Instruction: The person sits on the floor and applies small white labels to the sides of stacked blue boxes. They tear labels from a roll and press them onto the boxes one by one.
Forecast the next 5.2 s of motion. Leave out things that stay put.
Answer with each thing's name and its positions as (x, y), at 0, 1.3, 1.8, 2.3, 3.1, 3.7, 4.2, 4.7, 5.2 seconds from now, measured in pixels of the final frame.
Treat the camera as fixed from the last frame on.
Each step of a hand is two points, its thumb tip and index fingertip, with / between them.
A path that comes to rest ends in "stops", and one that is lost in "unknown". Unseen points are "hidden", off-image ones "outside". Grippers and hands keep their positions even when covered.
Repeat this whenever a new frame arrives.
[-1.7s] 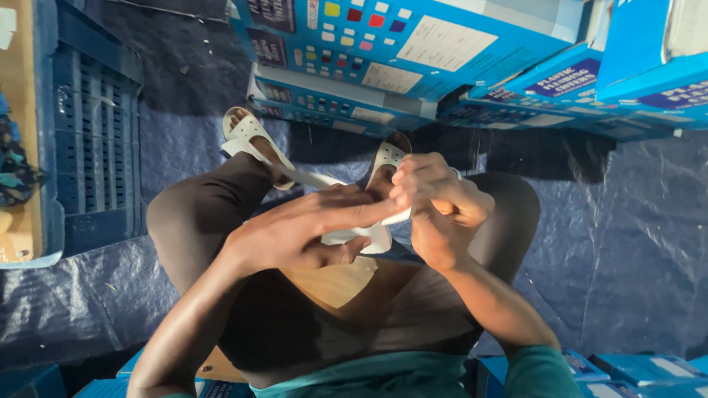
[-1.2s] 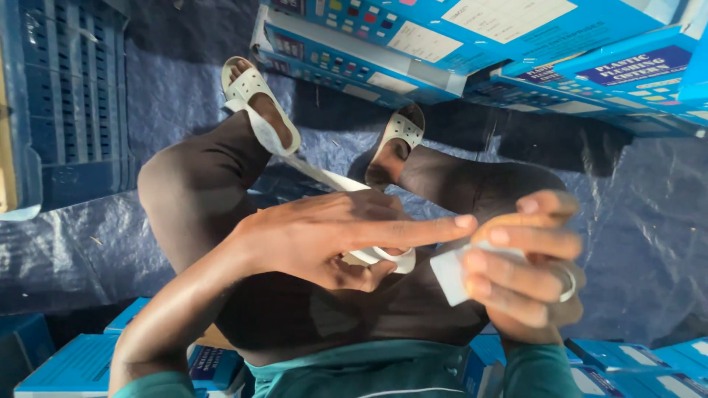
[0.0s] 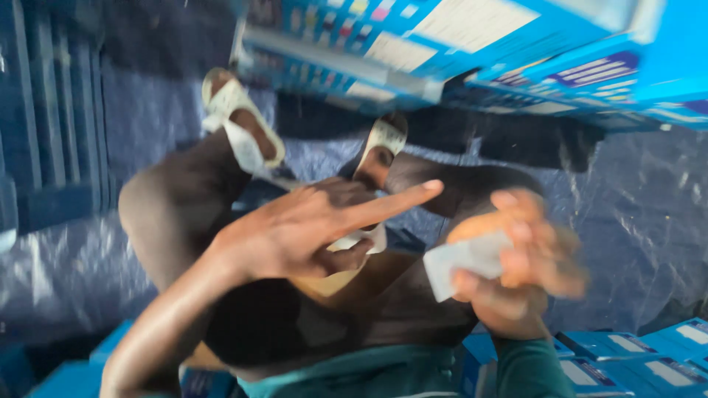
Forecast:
long white strip of labels: (360, 240) (331, 214) (341, 210) (351, 214) (351, 187) (341, 171) (337, 167) (326, 189) (376, 151)
small white printed label: (465, 263) outside hidden hidden hidden hidden hidden hidden hidden
left hand: (341, 257)/(405, 186) (334, 230)/(368, 168) (343, 222)/(376, 161) (349, 215)/(387, 160) (373, 184)/(391, 118) (337, 178)/(350, 146) (349, 179)/(353, 154) (337, 191)/(357, 161) (364, 142)/(367, 131)
right hand: (456, 282)/(468, 289) outside unknown

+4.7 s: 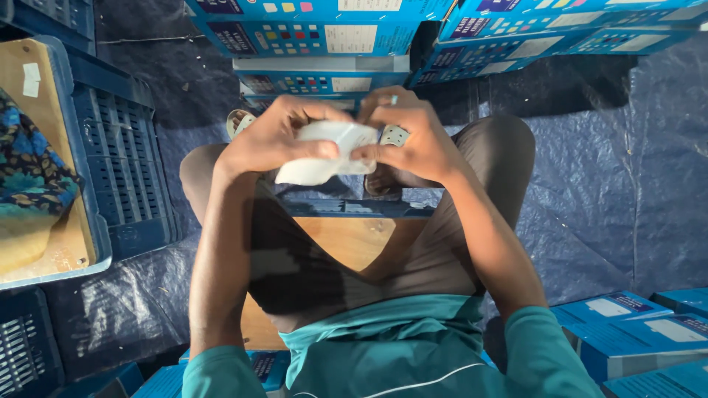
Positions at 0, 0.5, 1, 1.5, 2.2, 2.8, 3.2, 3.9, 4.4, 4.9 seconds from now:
long white strip of labels: (330, 149) (373, 116) (349, 118) (348, 122) (354, 120) (355, 127) (354, 128) (346, 123) (333, 91) (314, 101)
small white printed label: hidden hidden hidden hidden hidden hidden hidden (383, 111) (416, 77) (404, 59)
left hand: (336, 145)/(353, 121) (361, 110)/(363, 102) (362, 125)/(366, 106) (365, 126)/(368, 106) (369, 127)/(372, 106) (373, 126)/(371, 110) (383, 124)/(372, 92) (379, 124)/(378, 63) (327, 76)/(316, 34) (318, 71)/(320, 51)
right hand: (358, 150)/(366, 119) (403, 85)/(424, 84) (373, 123)/(379, 112) (378, 122)/(380, 114) (384, 113)/(381, 109) (383, 123)/(381, 116) (386, 120)/(384, 118) (379, 121)/(386, 119) (432, 80)/(426, 80) (397, 101)/(411, 69)

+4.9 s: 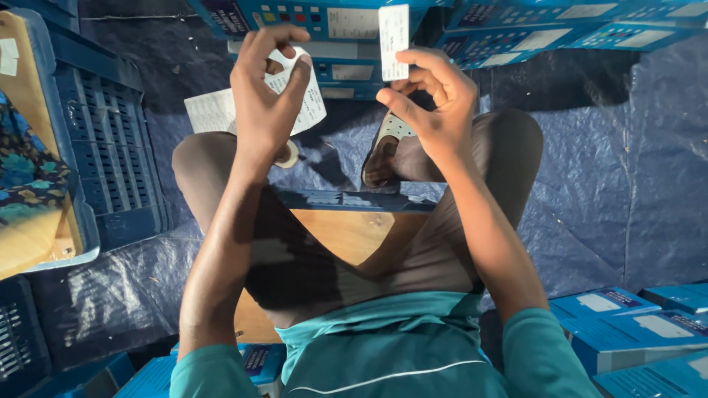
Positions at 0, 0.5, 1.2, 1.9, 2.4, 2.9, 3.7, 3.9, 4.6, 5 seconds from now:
long white strip of labels: (301, 94) (296, 104) (287, 115) (292, 116) (296, 119) (299, 126) (299, 119) (297, 121) (303, 130) (301, 144)
small white printed label: (394, 42) (385, 20) outside outside outside outside outside outside outside outside
left hand: (303, 61)/(303, 39) (305, 69)/(303, 57) (301, 77)/(299, 68) (304, 79)/(303, 69) (303, 83)/(298, 76) (308, 91)/(305, 84) (314, 89)/(309, 83) (312, 91)/(309, 84) (322, 108)/(308, 82) (311, 113)/(311, 93)
right hand: (389, 88)/(403, 52) (390, 37)/(398, 12) outside outside outside (378, 4)/outside outside outside outside (388, 26)/(393, 24)

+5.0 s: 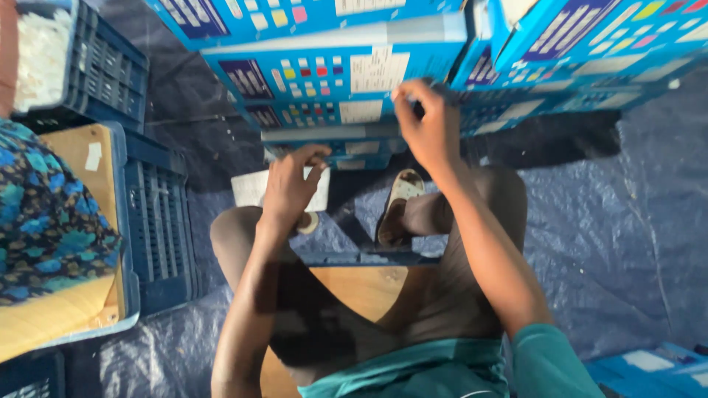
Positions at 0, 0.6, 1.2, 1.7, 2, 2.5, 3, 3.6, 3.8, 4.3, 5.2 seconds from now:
long white strip of labels: (313, 188) (361, 150) (366, 166) (358, 174) (358, 148) (348, 175) (348, 179) (349, 180) (350, 181) (350, 179) (329, 160)
small white printed label: hidden hidden hidden hidden hidden hidden hidden hidden hidden (367, 165) (384, 120)
left hand: (324, 162)/(325, 146) (352, 159)/(348, 142) (358, 151)/(356, 153) (354, 147)/(356, 155) (361, 161)/(355, 155) (359, 163)/(360, 155) (361, 169)/(361, 161) (365, 173)/(361, 159) (365, 173)/(362, 161) (367, 170)/(360, 158) (321, 128)/(326, 120)
right hand: (391, 99)/(395, 97) (385, 151)/(388, 132) (383, 144)/(395, 106) (367, 160)/(372, 150) (365, 165)/(373, 147) (366, 173)/(371, 168) (370, 166)/(370, 163) (372, 167)/(370, 173) (371, 166)/(370, 173) (373, 164)/(370, 170) (403, 128)/(392, 117)

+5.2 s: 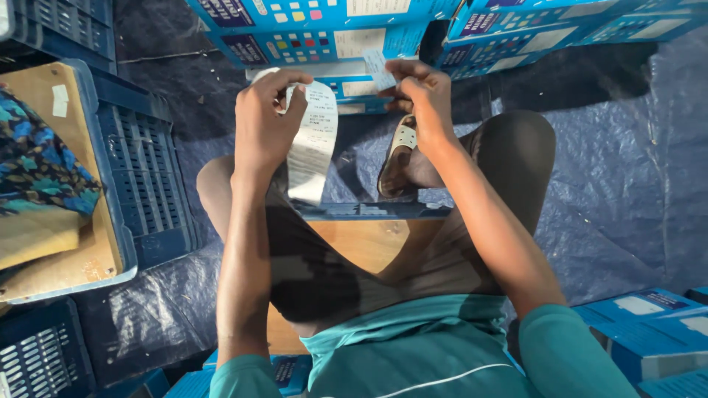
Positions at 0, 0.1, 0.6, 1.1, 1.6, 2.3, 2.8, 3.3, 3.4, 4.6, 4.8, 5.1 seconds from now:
long white strip of labels: (314, 127) (314, 129) (315, 128) (327, 116) (338, 102) (344, 117) (332, 116) (328, 143) (328, 145) (339, 119) (345, 101) (342, 129)
small white printed label: (378, 70) (374, 72) (372, 67) (380, 53) (379, 47) (386, 40) (391, 35) (389, 39) (393, 40) (383, 34) stops
left hand: (301, 90)/(306, 79) (301, 91)/(306, 78) (311, 88)/(313, 79) (319, 94)/(323, 84) (328, 99)/(333, 85) (337, 100)/(340, 89) (326, 102)/(329, 91) (328, 115)/(330, 104) (327, 117)/(330, 103) (355, 120)/(328, 50) (348, 114)/(326, 43) (345, 123)/(346, 59)
right hand: (401, 78)/(387, 66) (394, 76)/(385, 65) (386, 76)/(388, 63) (388, 44)/(394, 42) (388, 35)/(391, 36) (399, 36)/(398, 48) (386, 47)/(411, 60) (378, 51)/(406, 50) (381, 54)/(406, 45) (358, 113)/(359, 83) (362, 110)/(367, 82) (358, 126)/(359, 108)

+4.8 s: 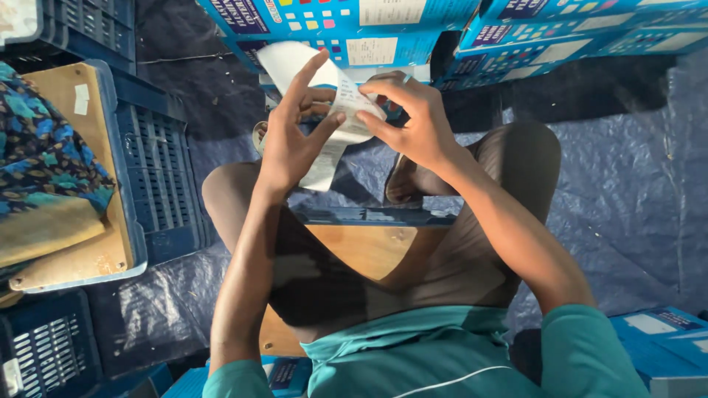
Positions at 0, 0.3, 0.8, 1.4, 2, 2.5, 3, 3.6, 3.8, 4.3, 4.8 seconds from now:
long white strip of labels: (343, 108) (340, 136) (345, 129) (307, 86) (316, 73) (324, 77) (324, 80) (338, 76) (343, 79) (330, 80) (300, 103)
small white printed label: hidden hidden (362, 105) (397, 55) (381, 104) (384, 96) (387, 89) (390, 79) (390, 80) (391, 79) (378, 93)
left hand: (347, 121)/(324, 52) (344, 130)/(344, 68) (347, 129)/(351, 68) (287, 79)/(271, 34) (298, 72)/(283, 29) (306, 67)/(297, 25) (306, 68)/(305, 46) (321, 67)/(319, 56) (323, 70)/(321, 61) (312, 66)/(307, 55) (281, 89)/(266, 48)
right hand: (360, 117)/(365, 90) (356, 133)/(358, 115) (376, 108)/(373, 104) (419, 63)/(409, 55) (387, 104)/(388, 101) (387, 98)/(393, 94) (385, 92)/(389, 82) (396, 80)/(397, 77) (400, 79)/(397, 82) (387, 87)/(390, 95) (383, 89)/(383, 96)

